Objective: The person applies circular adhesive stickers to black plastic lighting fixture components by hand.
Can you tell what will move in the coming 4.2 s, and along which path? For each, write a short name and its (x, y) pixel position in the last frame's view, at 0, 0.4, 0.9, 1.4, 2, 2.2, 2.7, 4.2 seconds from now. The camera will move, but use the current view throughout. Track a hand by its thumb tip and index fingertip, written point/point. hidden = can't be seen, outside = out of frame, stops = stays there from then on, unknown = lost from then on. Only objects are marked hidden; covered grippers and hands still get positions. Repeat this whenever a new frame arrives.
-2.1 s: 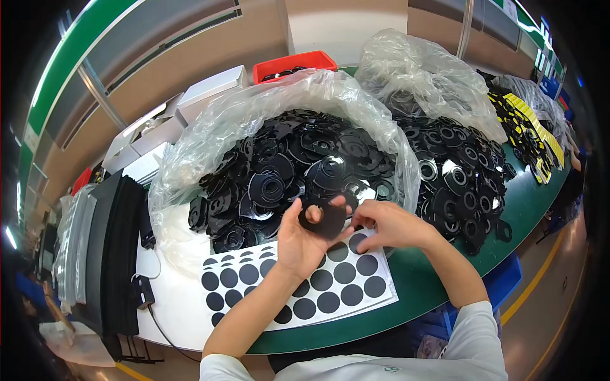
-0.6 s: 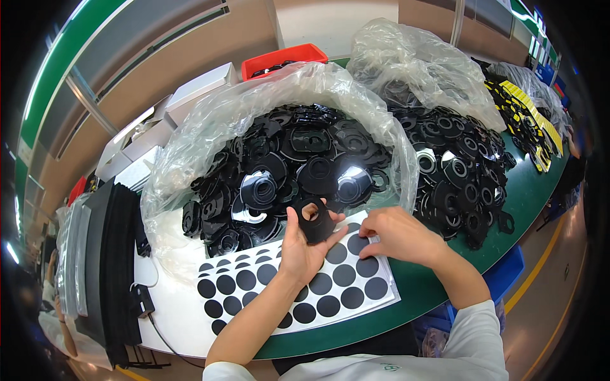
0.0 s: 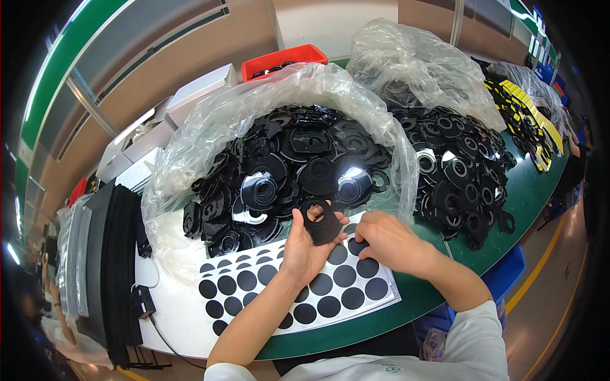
black plastic plate with round hole: (321, 222) (322, 221) (327, 227) (327, 227) (328, 228) (328, 227) (332, 227) (445, 145)
thin black ring sticker: hidden (344, 275) (330, 213) (327, 218) (326, 219) (324, 218) (329, 218) hidden
left hand: (293, 208)/(326, 205) (293, 208)/(327, 205) (298, 209)/(332, 218) (299, 209)/(331, 217) (307, 209)/(332, 218) (325, 221)/(331, 220) (332, 223)/(336, 217) (292, 200)/(293, 176)
right hand: (364, 256)/(365, 241) (362, 281)/(361, 277) (343, 212)/(347, 199) (339, 215)/(347, 205) (338, 216)/(348, 211) (339, 220)/(344, 213) (346, 209)/(343, 199) (457, 126)/(461, 124)

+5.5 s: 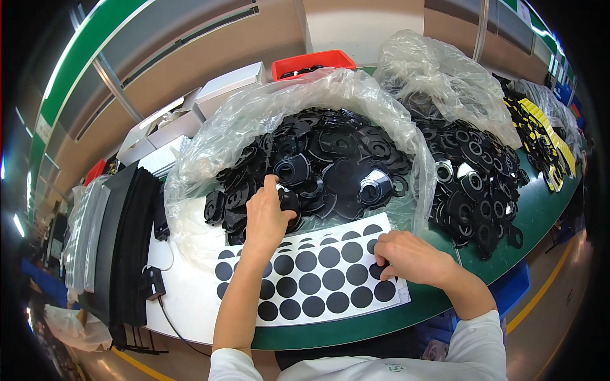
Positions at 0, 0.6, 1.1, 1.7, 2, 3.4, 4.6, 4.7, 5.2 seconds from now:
black plastic plate with round hole: (285, 200) (350, 221) (355, 224) (353, 226) (353, 226) (357, 228) (357, 236) (356, 236) (452, 134)
thin black ring sticker: hidden (379, 269) (360, 212) (353, 217) (352, 218) (355, 220) (359, 227) (358, 227) hidden
left hand: (293, 212)/(276, 186) (325, 204)/(351, 216) (331, 206)/(365, 214) (330, 207)/(365, 214) (331, 206)/(361, 216) (357, 225)/(363, 219) (323, 203)/(370, 228) (322, 202)/(370, 227) (344, 206)/(360, 197)
right hand: (386, 278)/(383, 258) (388, 275)/(387, 263) (370, 214)/(369, 218) (363, 213)/(363, 217) (363, 214)/(362, 218) (369, 211)/(363, 207) (368, 221)/(374, 219) (367, 218)/(373, 219) (467, 148)/(459, 154)

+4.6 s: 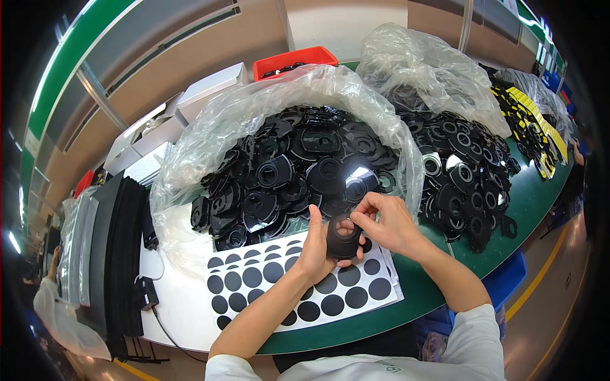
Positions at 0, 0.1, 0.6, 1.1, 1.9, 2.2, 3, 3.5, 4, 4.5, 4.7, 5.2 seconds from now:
black plastic plate with round hole: (343, 236) (342, 236) (437, 126) hidden hidden hidden hidden hidden hidden hidden hidden hidden
black plastic plate with round hole: (274, 172) (274, 172) (274, 172) (276, 171) (332, 223) (333, 223) (340, 227) (339, 228) (338, 229) (338, 228) (338, 229) (344, 233)
thin black ring sticker: hidden hidden hidden hidden (376, 283) (378, 282) (341, 218) (339, 221) (338, 222) (336, 221) (337, 221) (343, 226)
left hand: (306, 204)/(356, 227) (306, 203)/(356, 226) (326, 208)/(343, 197) (279, 179)/(262, 160) (308, 209)/(335, 213) (307, 210)/(337, 211) (313, 210)/(346, 218) (313, 211)/(346, 218) (314, 210)/(349, 218) (338, 225)/(343, 220) (339, 224)/(345, 217) (347, 225)/(351, 215)
right hand: (353, 220)/(360, 218) (352, 217)/(359, 218) (454, 140)/(446, 146) (374, 278)/(371, 265) (380, 281)/(382, 274) (386, 275)/(381, 267) (354, 214)/(363, 209) (352, 216)/(365, 211) (351, 217)/(365, 213) (352, 220)/(357, 213) (358, 220)/(359, 212) (353, 215)/(351, 212)

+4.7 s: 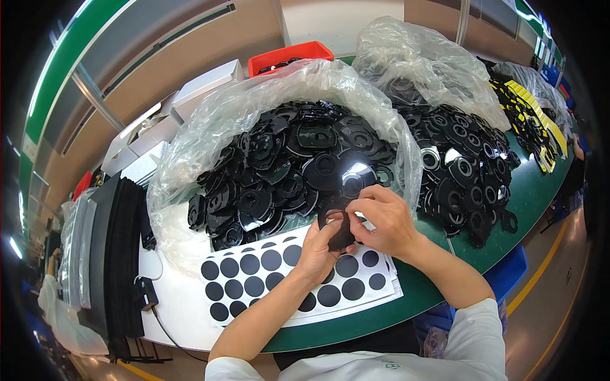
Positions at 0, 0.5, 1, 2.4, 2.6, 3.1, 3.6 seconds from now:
black plastic plate with round hole: hidden hidden hidden (265, 193) (313, 213) (326, 218) (332, 222)
thin black ring sticker: hidden hidden hidden hidden (346, 246) (335, 275) (331, 213)
left hand: (336, 220)/(342, 213) (344, 221)/(349, 211) (307, 207)/(351, 209) (281, 192)/(271, 195) (289, 187)/(308, 213) (299, 204)/(328, 202) (304, 201)/(337, 211)
right hand: (355, 216)/(356, 208) (350, 210)/(348, 208) (348, 219)/(355, 208) (350, 255)/(353, 237) (351, 256)/(353, 241) (351, 275)/(345, 267) (343, 211)/(350, 204)

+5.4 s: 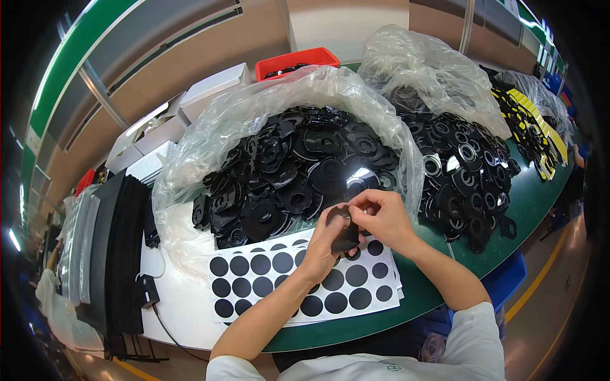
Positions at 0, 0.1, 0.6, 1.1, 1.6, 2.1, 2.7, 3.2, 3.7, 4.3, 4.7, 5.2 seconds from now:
black plastic plate with round hole: hidden hidden hidden (263, 214) (298, 202) (334, 222) (339, 227) (338, 227) (337, 227) (338, 227) (343, 231) (346, 233)
thin black ring sticker: hidden hidden hidden hidden (358, 277) (354, 276) (339, 219) (338, 218) (336, 218) (336, 218) (343, 222) (347, 223)
left hand: (335, 215)/(348, 206) (314, 210)/(349, 203) (312, 204)/(349, 203) (273, 221)/(254, 203) (293, 195)/(292, 203) (308, 207)/(334, 215) (311, 207)/(345, 214) (311, 206)/(343, 216) (311, 206)/(342, 217) (339, 221)/(342, 215) (347, 227)/(351, 215) (310, 207)/(353, 210)
right hand: (351, 209)/(348, 205) (347, 212)/(356, 211) (363, 207)/(363, 204) (405, 184)/(408, 168) (365, 285)/(362, 266) (365, 284)/(361, 273) (353, 214)/(355, 207) (350, 214)/(353, 206) (349, 215)/(354, 209) (357, 213)/(358, 206) (355, 212)/(351, 212) (355, 225)/(362, 216)

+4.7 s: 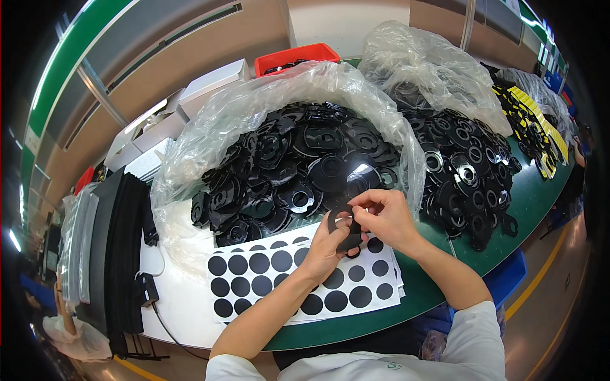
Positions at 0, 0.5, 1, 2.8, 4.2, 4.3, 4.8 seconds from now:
black plastic plate with round hole: (297, 198) (297, 198) hidden hidden (338, 223) stops
thin black ring sticker: hidden hidden hidden (360, 299) (338, 215) stops
left hand: (348, 224)/(352, 211) (310, 204)/(354, 207) (328, 213)/(326, 192) unknown
right hand: (356, 209)/(352, 209) (356, 222)/(363, 213) (451, 135)/(444, 131) (372, 292)/(367, 286) (352, 211)/(357, 199) stops

